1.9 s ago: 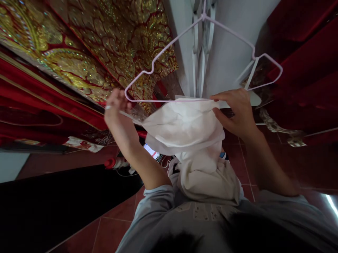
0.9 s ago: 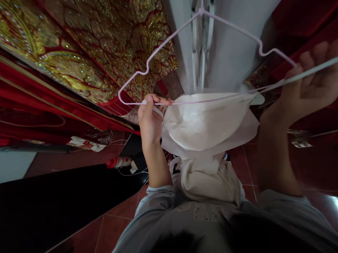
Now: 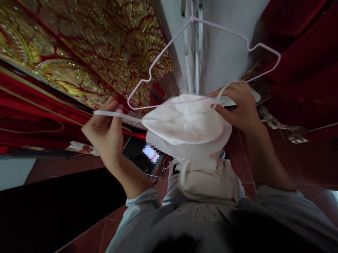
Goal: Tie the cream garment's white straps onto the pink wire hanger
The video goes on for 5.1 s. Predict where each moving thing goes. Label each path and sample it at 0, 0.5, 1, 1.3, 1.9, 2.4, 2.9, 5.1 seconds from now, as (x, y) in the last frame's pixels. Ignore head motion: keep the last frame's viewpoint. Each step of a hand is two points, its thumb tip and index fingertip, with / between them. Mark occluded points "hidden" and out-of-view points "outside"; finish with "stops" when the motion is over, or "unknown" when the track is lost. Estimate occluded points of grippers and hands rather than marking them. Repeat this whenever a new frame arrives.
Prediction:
left hand: (124, 110)/(120, 102) (151, 79)/(152, 94) (142, 98)/(150, 98) (151, 98)/(158, 103) (149, 98)/(153, 102) (155, 101)/(156, 101) (164, 114)/(165, 109) (146, 97)/(150, 103)
right hand: (209, 106)/(208, 99) (210, 108)/(211, 102) (206, 109)/(207, 99) (244, 84)/(260, 61) (232, 81)/(247, 62) (204, 107)/(198, 100) (200, 107)/(197, 102) (233, 96)/(245, 66)

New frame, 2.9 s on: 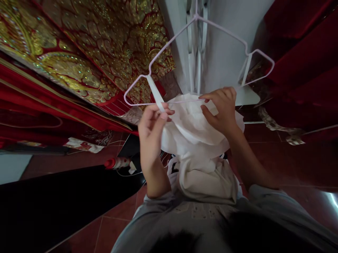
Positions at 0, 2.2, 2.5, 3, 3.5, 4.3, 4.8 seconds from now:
pink wire hanger: (198, 66) (195, 67) (187, 67) (193, 65) stops
left hand: (167, 112)/(167, 107) (148, 95)/(153, 101) (144, 99)/(146, 99) (118, 96)/(110, 87) unknown
right hand: (202, 107)/(198, 102) (235, 96)/(248, 67) (227, 98)/(227, 79) (231, 91)/(244, 66) (232, 91)/(240, 72) (231, 93)/(245, 70) (247, 74)/(259, 54)

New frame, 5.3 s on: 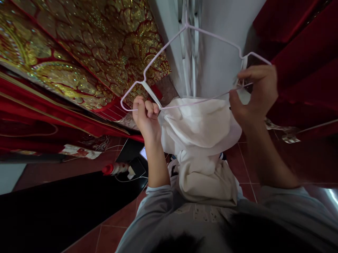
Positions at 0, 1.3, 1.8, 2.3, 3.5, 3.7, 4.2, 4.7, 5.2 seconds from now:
pink wire hanger: (191, 70) (197, 65) (200, 63) (202, 63) (207, 61) (204, 64) (204, 62) (191, 67) (199, 65)
cream garment with white straps: (200, 146) (194, 144) (195, 145) (199, 144) (193, 145) (190, 146) (192, 145) (196, 141) (198, 144)
left hand: (137, 92)/(143, 99) (149, 101)/(156, 102) (149, 98)/(156, 105) (154, 99)/(158, 105) (156, 102)/(151, 97) (159, 112)/(155, 98) (147, 94)/(148, 97) (130, 98)/(141, 100) (139, 97)/(147, 100)
right hand: (226, 96)/(230, 80) (207, 108)/(203, 100) (236, 71)/(232, 57) unknown

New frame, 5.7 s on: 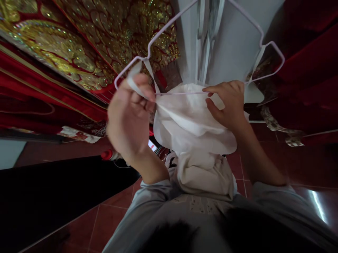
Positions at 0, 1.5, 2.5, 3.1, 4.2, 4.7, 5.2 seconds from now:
pink wire hanger: (205, 48) (203, 51) (210, 50) (206, 49) (210, 47) (212, 48) (202, 52)
cream garment with white straps: (198, 138) (202, 136) (197, 140) (202, 139) (208, 135) (211, 136) (207, 140)
left hand: (128, 82)/(147, 80) (152, 79)/(157, 88) (145, 85)/(132, 67) (149, 78)/(153, 80) (153, 82)/(155, 83) (154, 85)/(157, 83) (150, 86)/(156, 82)

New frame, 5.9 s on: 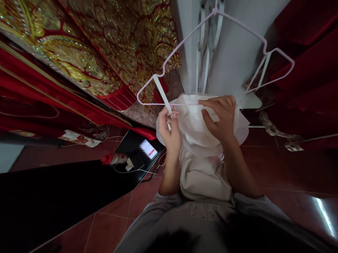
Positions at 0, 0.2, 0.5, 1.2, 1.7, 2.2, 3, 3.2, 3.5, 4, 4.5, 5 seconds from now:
pink wire hanger: (215, 63) (212, 60) (206, 66) (209, 63) (212, 60) (212, 61) (209, 63) (207, 64) (207, 63) (212, 63) (210, 64) (207, 62)
cream garment with white straps: (203, 145) (202, 142) (197, 143) (201, 143) (202, 141) (207, 139) (202, 145) (199, 145) (197, 147) (199, 147) (203, 146) (209, 144)
left hand: (173, 112)/(174, 110) (159, 99)/(163, 100) (127, 92)/(125, 89) (162, 93)/(166, 98) (165, 94)/(168, 99) (166, 95)/(168, 100) (165, 96)/(163, 96) (144, 105)/(139, 99) (124, 99)/(123, 90) (154, 71)/(155, 77) (162, 85)/(167, 92) (161, 86)/(166, 93)
right hand: (205, 109)/(198, 104) (201, 106)/(195, 102) (202, 108)/(193, 103) (242, 91)/(248, 80) (288, 63)/(315, 39) (274, 60)/(304, 31) (204, 110)/(206, 94) (204, 110)/(205, 95) (205, 110)/(205, 94) (210, 107)/(212, 91) (205, 109)/(206, 94) (257, 82)/(285, 61)

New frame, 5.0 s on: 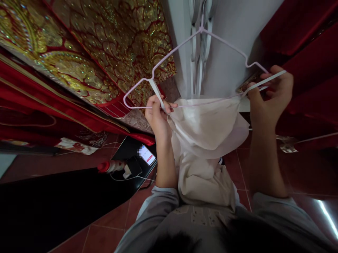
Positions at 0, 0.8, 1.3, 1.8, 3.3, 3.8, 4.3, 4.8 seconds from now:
pink wire hanger: (200, 72) (193, 74) (196, 73) (199, 73) (200, 75) (206, 73) stops
cream garment with white straps: (206, 149) (204, 152) (204, 152) (202, 151) (199, 152) (204, 152) (204, 147) (204, 154)
left hand: (157, 94)/(163, 100) (148, 94)/(152, 97) (153, 93)/(156, 100) (161, 104)/(161, 103) (162, 95)/(166, 105) (169, 99)/(173, 108) (165, 97)/(169, 107) (169, 103)/(171, 106)
right hand: (248, 89)/(271, 70) (221, 93)/(229, 79) (221, 98)/(229, 64) (204, 112)/(200, 105) (236, 91)/(240, 83) (270, 67)/(278, 55) (326, 34)/(305, 39) (210, 119)/(213, 102)

